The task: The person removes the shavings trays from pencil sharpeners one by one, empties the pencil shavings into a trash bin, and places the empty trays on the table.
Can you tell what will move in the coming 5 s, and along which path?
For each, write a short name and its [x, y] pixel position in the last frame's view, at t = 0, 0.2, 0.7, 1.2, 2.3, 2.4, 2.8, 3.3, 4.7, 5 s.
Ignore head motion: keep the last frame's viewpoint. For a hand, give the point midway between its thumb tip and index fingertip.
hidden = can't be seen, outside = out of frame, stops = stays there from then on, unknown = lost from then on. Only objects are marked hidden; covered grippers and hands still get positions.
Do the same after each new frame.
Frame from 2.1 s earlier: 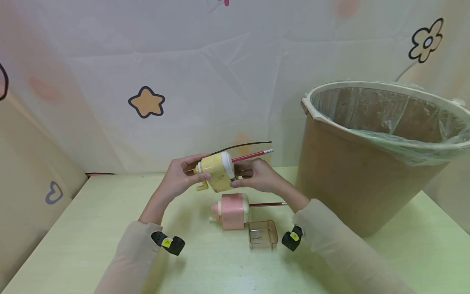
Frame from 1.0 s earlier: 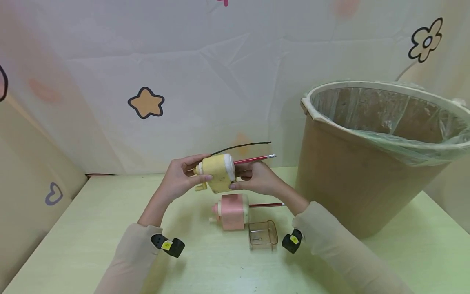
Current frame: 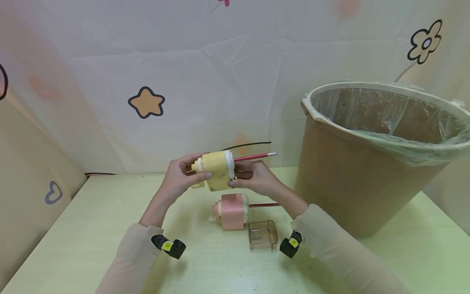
yellow pencil sharpener with red pencil: [217, 169] [216, 170] [216, 172] [215, 170] [214, 171] [214, 171] [213, 171] [206, 169] [200, 173] [199, 175]
clear yellow shavings tray: hidden hidden hidden hidden [229, 179] [229, 179] [231, 178] [233, 173] [239, 183] [239, 185]
left hand: [214, 163] [213, 165] [213, 167] [213, 166] [213, 166] [213, 166] [211, 166] [205, 165] [200, 168] [199, 170]
right hand: [231, 173] [231, 174] [231, 176] [231, 175] [235, 174] [236, 174] [240, 172] [243, 170] [250, 178] [251, 179]

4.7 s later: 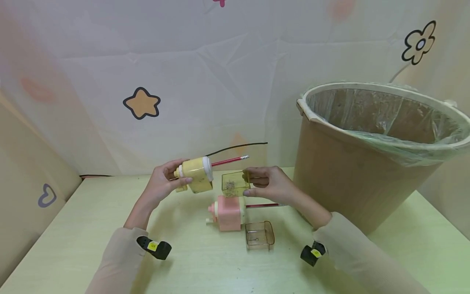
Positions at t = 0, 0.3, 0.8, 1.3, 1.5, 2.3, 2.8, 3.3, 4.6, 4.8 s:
yellow pencil sharpener with red pencil: [196, 174] [195, 176] [197, 179] [200, 181] [200, 181] [201, 185] stops
clear yellow shavings tray: [236, 184] [236, 185] [238, 187] [246, 185] [252, 181] [270, 178] [282, 173] [297, 160] [364, 110] [372, 106]
left hand: [197, 169] [196, 171] [196, 174] [199, 175] [200, 175] [201, 179] stops
right hand: [247, 179] [247, 180] [249, 181] [257, 179] [262, 177] [279, 175] [290, 169] [305, 160] [370, 113] [377, 108]

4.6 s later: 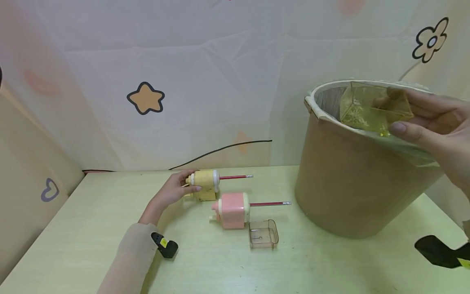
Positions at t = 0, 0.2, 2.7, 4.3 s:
clear yellow shavings tray: [375, 109] [384, 105] [413, 114] [416, 109]
right hand: [382, 112] [390, 107] [410, 106] [418, 103]

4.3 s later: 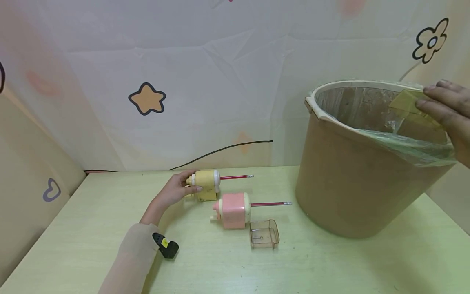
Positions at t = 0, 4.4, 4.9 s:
clear yellow shavings tray: [416, 109] hidden [306, 156]

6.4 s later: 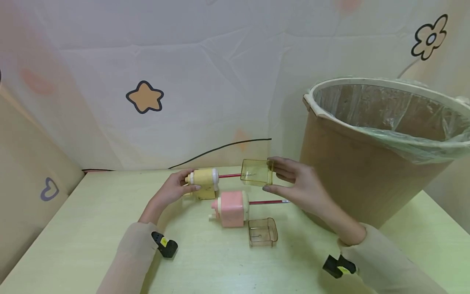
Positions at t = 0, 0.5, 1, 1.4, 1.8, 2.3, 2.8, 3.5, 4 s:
clear yellow shavings tray: [256, 171] [250, 170] [248, 172] [246, 177] [246, 180] [245, 183] [245, 187] stops
right hand: [266, 172] [261, 169] [257, 170] [255, 174] [255, 176] [253, 181] [251, 184] stops

